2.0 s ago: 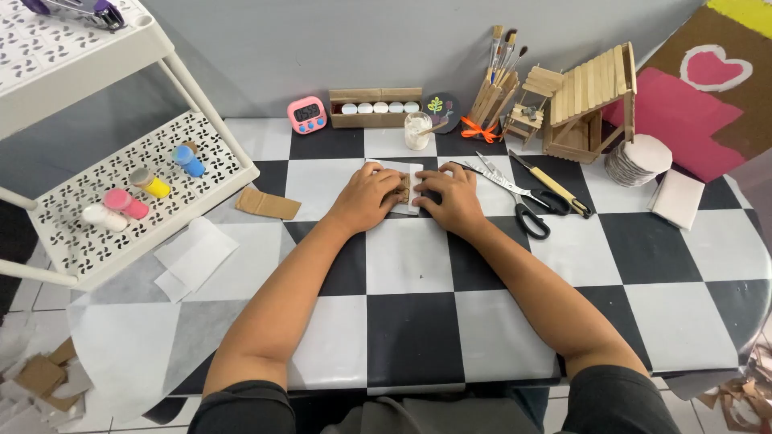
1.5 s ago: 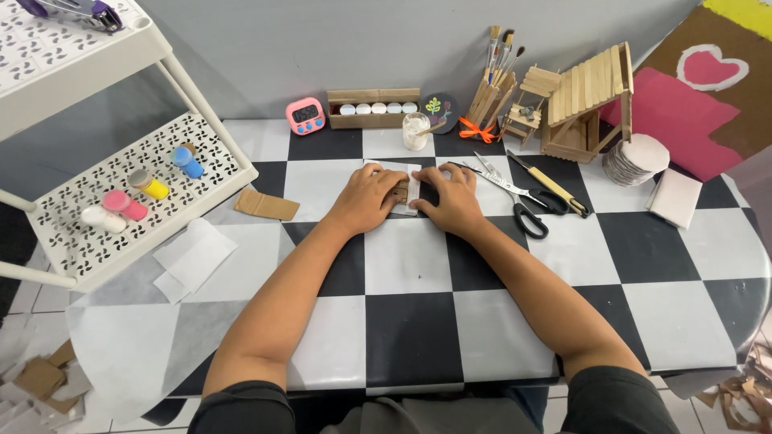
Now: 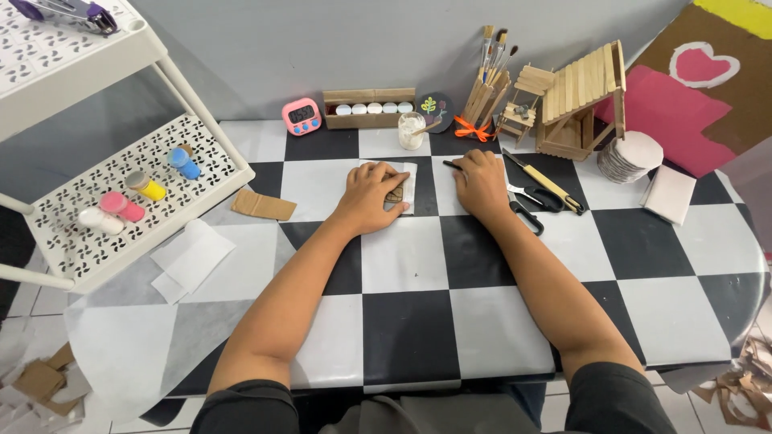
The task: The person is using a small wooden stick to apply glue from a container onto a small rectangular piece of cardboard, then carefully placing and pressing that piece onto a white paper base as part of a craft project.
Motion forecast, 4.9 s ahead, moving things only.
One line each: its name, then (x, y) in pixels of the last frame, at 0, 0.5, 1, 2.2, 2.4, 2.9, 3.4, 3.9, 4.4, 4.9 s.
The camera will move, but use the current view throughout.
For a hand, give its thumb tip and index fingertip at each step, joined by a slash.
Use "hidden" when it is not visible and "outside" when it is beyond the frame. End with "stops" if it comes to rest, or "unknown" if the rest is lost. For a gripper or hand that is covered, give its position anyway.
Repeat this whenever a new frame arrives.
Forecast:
short black pen: (454, 165) (415, 190) (412, 184) (419, 172) (414, 181) (412, 198) (413, 204) (408, 192) (409, 200) (409, 184)
right hand: (459, 173)/(455, 165) (420, 190)/(417, 189) (419, 181)/(416, 186) (422, 172)/(419, 171) (418, 181)/(416, 182) (417, 198)/(416, 201) (418, 203)/(414, 206) (415, 189)/(411, 193) (415, 197)/(411, 201) (416, 183)/(412, 186)

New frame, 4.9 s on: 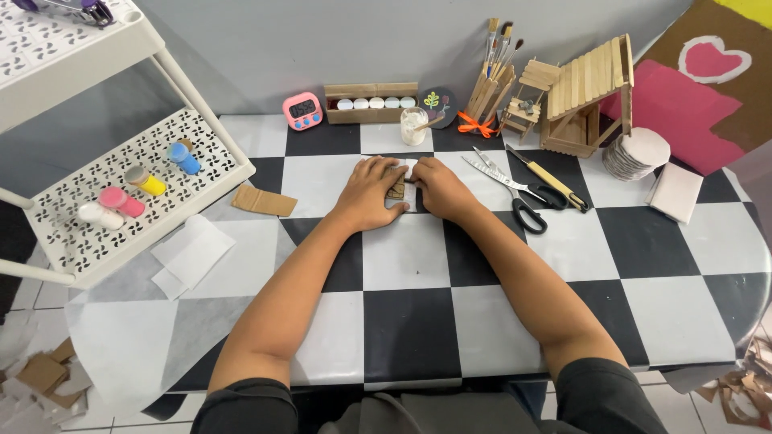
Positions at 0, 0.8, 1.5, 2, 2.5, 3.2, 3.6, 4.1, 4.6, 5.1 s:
short black pen: (411, 181) (413, 197) (431, 163) (413, 172) (412, 163) (412, 173) (413, 179) (418, 198) stops
left hand: (408, 206)/(407, 168) (409, 207)/(407, 169) (407, 206)/(407, 175) (403, 201)/(405, 198) (395, 197)/(408, 199) (380, 187)/(392, 171) (380, 190)/(403, 175) stops
right hand: (418, 180)/(414, 183) (419, 195)/(415, 197) (431, 166)/(429, 160) (420, 172)/(417, 175) (423, 165)/(418, 169) (419, 171)/(412, 168) (422, 180)/(418, 181) (425, 196)/(421, 199) (422, 195)/(418, 201) (427, 192)/(423, 197)

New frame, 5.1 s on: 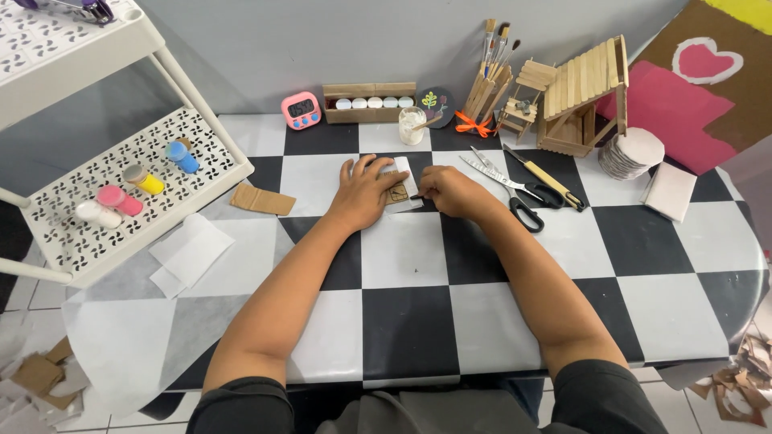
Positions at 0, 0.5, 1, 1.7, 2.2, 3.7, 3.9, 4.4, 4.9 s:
small white paper base: (409, 184) (408, 183) (411, 187) (412, 194) stops
short black pen: (417, 197) (415, 197) (433, 165) (422, 175) (420, 174) (436, 171) (432, 171) (432, 175) (419, 179)
left hand: (383, 185)/(405, 177) (384, 185)/(405, 178) (386, 187)/(401, 184) (391, 194)/(409, 191) (389, 195)/(410, 191) (384, 192)/(388, 176) stops
right hand: (426, 191)/(422, 195) (420, 193)/(414, 198) (436, 171)/(433, 164) (429, 175)/(423, 173) (429, 175)/(424, 178) (440, 175)/(438, 170) (437, 175)/(433, 173) (436, 175)/(433, 172) (424, 176)/(421, 180)

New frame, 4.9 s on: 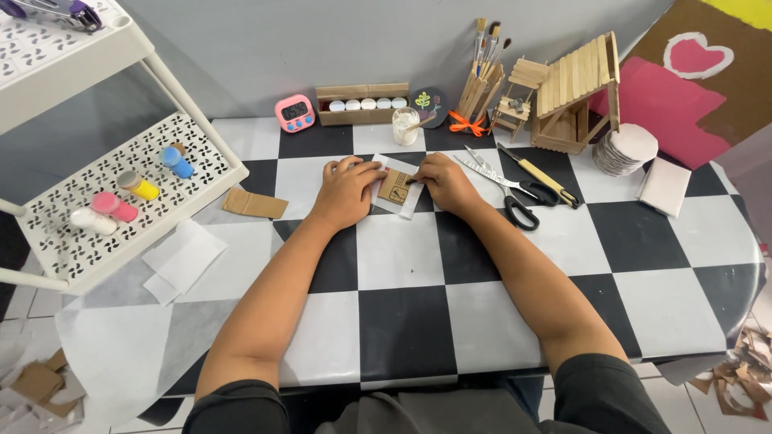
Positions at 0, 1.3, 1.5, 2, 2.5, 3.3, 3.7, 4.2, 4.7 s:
small white paper base: (407, 200) (399, 204) (398, 204) (397, 203) (397, 202) (399, 199) (391, 164) (399, 195) (392, 163)
short black pen: (414, 180) (416, 196) (406, 195) (417, 189) (410, 201) (409, 200) (403, 196) (413, 198) (399, 188)
left hand: (366, 187)/(386, 177) (383, 191)/(385, 175) (385, 191)/(386, 174) (386, 189)/(386, 171) (400, 205)/(387, 174) (397, 206)/(386, 171) stops
right hand: (419, 176)/(416, 181) (415, 196)/(411, 197) (411, 194)/(409, 198) (416, 191)/(414, 192) (412, 195)/(409, 199) (412, 196)/(413, 200) (408, 190)/(407, 200) (413, 194)/(412, 198) (407, 185)/(403, 192)

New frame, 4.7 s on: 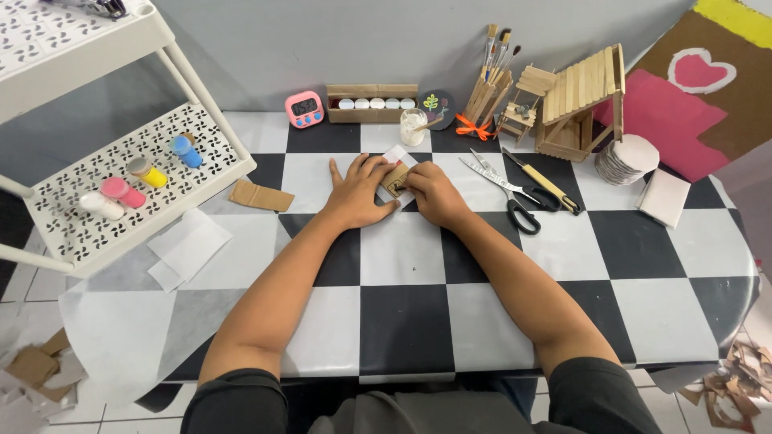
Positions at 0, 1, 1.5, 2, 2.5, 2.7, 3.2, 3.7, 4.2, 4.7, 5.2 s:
small white paper base: (399, 162) (406, 191) (404, 190) (406, 188) (401, 157) (401, 157) (400, 156) (399, 189) (402, 189) (400, 181) (402, 182)
short black pen: (404, 187) (421, 178) (411, 187) (414, 171) (400, 192) (393, 189) (392, 193) (400, 180) (404, 175) (421, 164) (438, 154)
left hand: (398, 203)/(393, 168) (390, 201)/(395, 164) (393, 197)/(394, 163) (395, 193)/(394, 161) (384, 194)/(392, 164) (384, 198)/(393, 165) (383, 199)/(391, 164) (383, 200)/(389, 164) (389, 194)/(391, 164) (368, 172)/(376, 168) (374, 175)/(380, 175)
right hand: (412, 184)/(408, 190) (420, 177)/(419, 179) (415, 184)/(414, 189) (421, 170)/(417, 172) (407, 190)/(407, 198) (405, 184)/(398, 191) (402, 189)/(400, 198) (409, 176)/(405, 182) (413, 172)/(408, 176) (455, 155)/(446, 154) (450, 162)/(436, 157)

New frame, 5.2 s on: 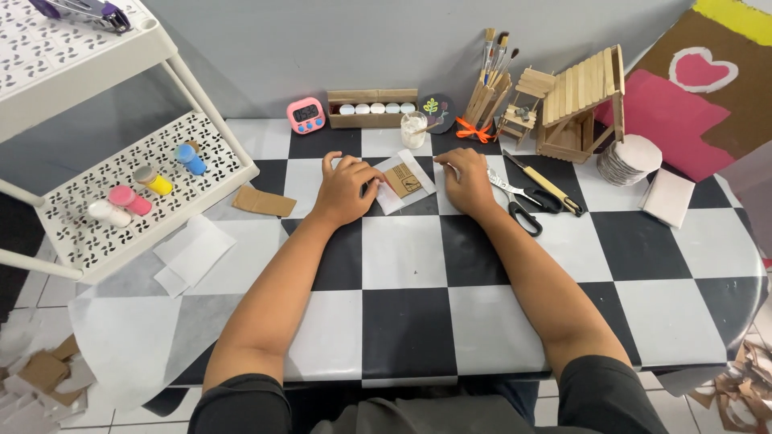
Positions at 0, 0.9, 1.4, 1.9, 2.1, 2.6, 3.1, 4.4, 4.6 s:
short black pen: (437, 159) (466, 152) stops
small clear glue jar: (414, 130) (402, 132) (399, 136) (400, 136) (400, 135) (401, 136) (402, 133) (413, 132) (413, 132)
small wooden glue stick: (433, 124) (407, 142) (403, 145) (406, 142) (404, 143) (412, 143) (420, 136) (429, 122) (441, 155)
left hand: (374, 181)/(380, 181) (405, 146)/(398, 121) (397, 151)/(393, 122) (399, 151)/(397, 123) (399, 150)/(397, 123) (396, 150)/(397, 124) (398, 144)/(396, 119) (376, 185)/(396, 172) (384, 206)/(395, 188)
right hand: (449, 167)/(435, 162) (422, 150)/(417, 128) (405, 150)/(402, 143) (409, 146)/(406, 140) (409, 146)/(406, 145) (416, 143)/(409, 142) (441, 134)/(431, 131) (438, 141)/(441, 130) (458, 166)/(449, 156)

